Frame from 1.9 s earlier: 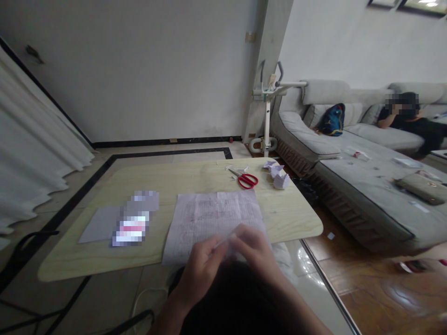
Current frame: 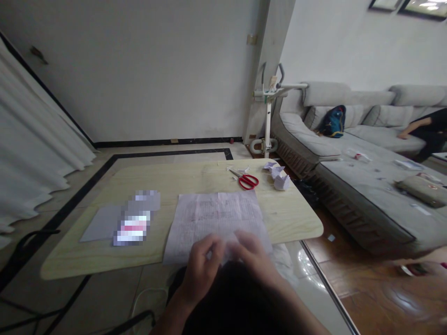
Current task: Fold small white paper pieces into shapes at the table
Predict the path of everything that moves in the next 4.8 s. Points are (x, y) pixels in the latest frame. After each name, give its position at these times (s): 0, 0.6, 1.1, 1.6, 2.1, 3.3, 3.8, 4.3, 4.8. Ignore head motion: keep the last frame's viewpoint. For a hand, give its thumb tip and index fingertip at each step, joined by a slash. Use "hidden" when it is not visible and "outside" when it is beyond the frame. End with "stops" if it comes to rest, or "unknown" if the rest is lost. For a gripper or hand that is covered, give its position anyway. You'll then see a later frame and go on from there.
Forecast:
small white folded paper: (227, 248) (227, 250) (226, 258) (223, 259) (223, 252) (232, 237) (225, 241) (230, 246) (230, 245)
left hand: (223, 242)/(223, 257) (221, 240)/(220, 255) (220, 243)/(217, 255) (216, 241)/(212, 255) (215, 237)/(214, 250) (228, 244)/(231, 234) (218, 234)/(217, 248) (226, 241)/(228, 246) (225, 243)/(229, 249)
right hand: (230, 242)/(232, 250) (228, 246)/(229, 256) (226, 256)/(226, 262) (225, 257)/(238, 270) (227, 253)/(236, 263) (234, 239)/(239, 248) (231, 242)/(234, 246) (236, 236)/(238, 243) (237, 238)/(239, 245)

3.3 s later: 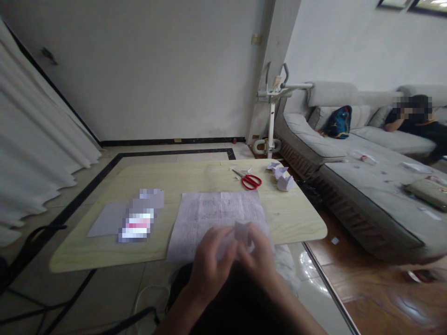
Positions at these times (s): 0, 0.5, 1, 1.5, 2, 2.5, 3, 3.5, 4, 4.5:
small white folded paper: (235, 236) (228, 240) (232, 245) (233, 244) (236, 244) (236, 246) (235, 240) (236, 243) stops
left hand: (230, 243)/(233, 233) (220, 233)/(219, 246) (228, 240)/(230, 245) (227, 242)/(231, 248) (228, 245)/(236, 237) (230, 241)/(233, 240) (233, 240)/(236, 238) (233, 241)/(237, 239) (233, 240)/(238, 252) (235, 242)/(241, 249)
right hand: (237, 239)/(241, 248) (233, 241)/(236, 245) (239, 235)/(241, 242) (239, 237)/(241, 244) (243, 239)/(245, 246) (242, 243)/(240, 251) (239, 236)/(237, 242) stops

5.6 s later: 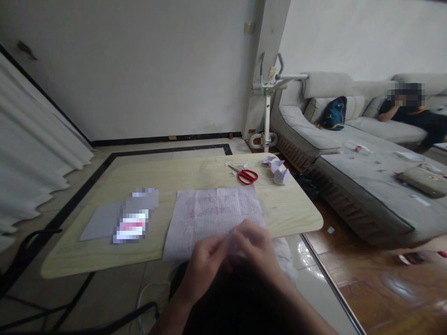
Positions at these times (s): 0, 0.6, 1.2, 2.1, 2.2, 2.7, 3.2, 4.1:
left hand: (233, 238)/(238, 246) (234, 240)/(239, 250) (230, 238)/(233, 252) (229, 240)/(232, 253) (227, 239)/(232, 252) (228, 242)/(234, 252) (226, 239)/(228, 255) (227, 244)/(230, 257)

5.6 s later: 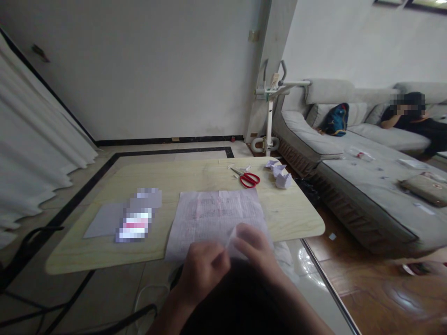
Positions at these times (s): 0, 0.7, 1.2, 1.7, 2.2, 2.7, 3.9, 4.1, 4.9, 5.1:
small white folded paper: (235, 243) (235, 241) (235, 242) (231, 243) (228, 244) (229, 244) (224, 238) (226, 238) (229, 243) (231, 243)
left hand: (223, 247)/(217, 267) (228, 252)/(224, 267) (228, 245)/(229, 260) (224, 241)/(221, 261) (222, 239)/(220, 256) (223, 239)/(222, 256) (222, 232)/(220, 237) (221, 232)/(219, 236) (225, 237)/(228, 242) (227, 236)/(229, 247)
right hand: (232, 239)/(236, 242) (230, 238)/(234, 245) (230, 236)/(237, 248) (236, 230)/(238, 242) (232, 235)/(238, 250) (232, 237)/(235, 252) (224, 243)/(229, 252) (227, 245)/(231, 254) (233, 237)/(229, 236) (233, 236)/(230, 236)

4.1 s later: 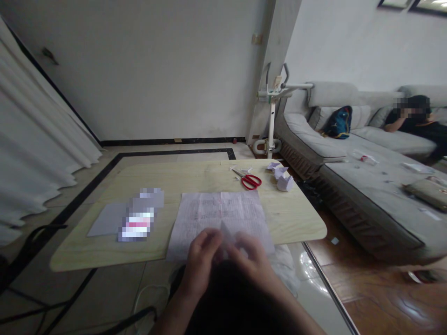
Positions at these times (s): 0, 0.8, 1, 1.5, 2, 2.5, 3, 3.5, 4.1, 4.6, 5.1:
small white folded paper: (227, 239) (231, 245) (232, 245) (234, 241) (232, 241) (231, 243) (229, 244) (226, 245) (231, 249) (231, 252) (228, 255)
left hand: (222, 233)/(221, 238) (226, 238)/(229, 243) (229, 238)/(230, 248) (230, 238)/(236, 243) (226, 237)/(227, 237) (234, 243)/(234, 245) (236, 249)/(235, 246) (234, 245)/(233, 250) (231, 241)/(230, 244) (230, 240)/(227, 249) (228, 239)/(223, 253)
right hand: (228, 246)/(232, 256) (235, 238)/(230, 237) (235, 237)/(231, 238) (235, 232)/(232, 235) (234, 236)/(238, 237) (233, 237)/(239, 240) (233, 239)/(237, 245) (233, 239)/(236, 246) (235, 239)/(239, 245) (235, 241)/(241, 249) (234, 245)/(240, 255)

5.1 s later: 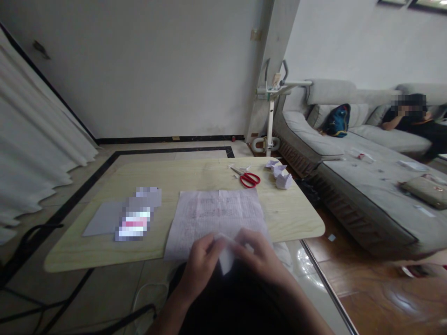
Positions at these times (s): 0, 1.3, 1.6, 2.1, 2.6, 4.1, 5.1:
small white folded paper: (226, 254) (226, 247) (226, 245) (229, 245) (230, 248) (232, 256) (231, 249)
left hand: (226, 238)/(222, 252) (229, 244)/(227, 258) (229, 242)/(228, 254) (224, 240)/(226, 255) (225, 242)/(226, 256) (229, 251)/(229, 255) (227, 237)/(227, 244)
right hand: (232, 244)/(238, 254) (233, 236)/(238, 244) (233, 237)/(238, 247) (232, 237)/(239, 247) (236, 239)/(244, 251) (239, 247)/(249, 259) (234, 242)/(243, 258)

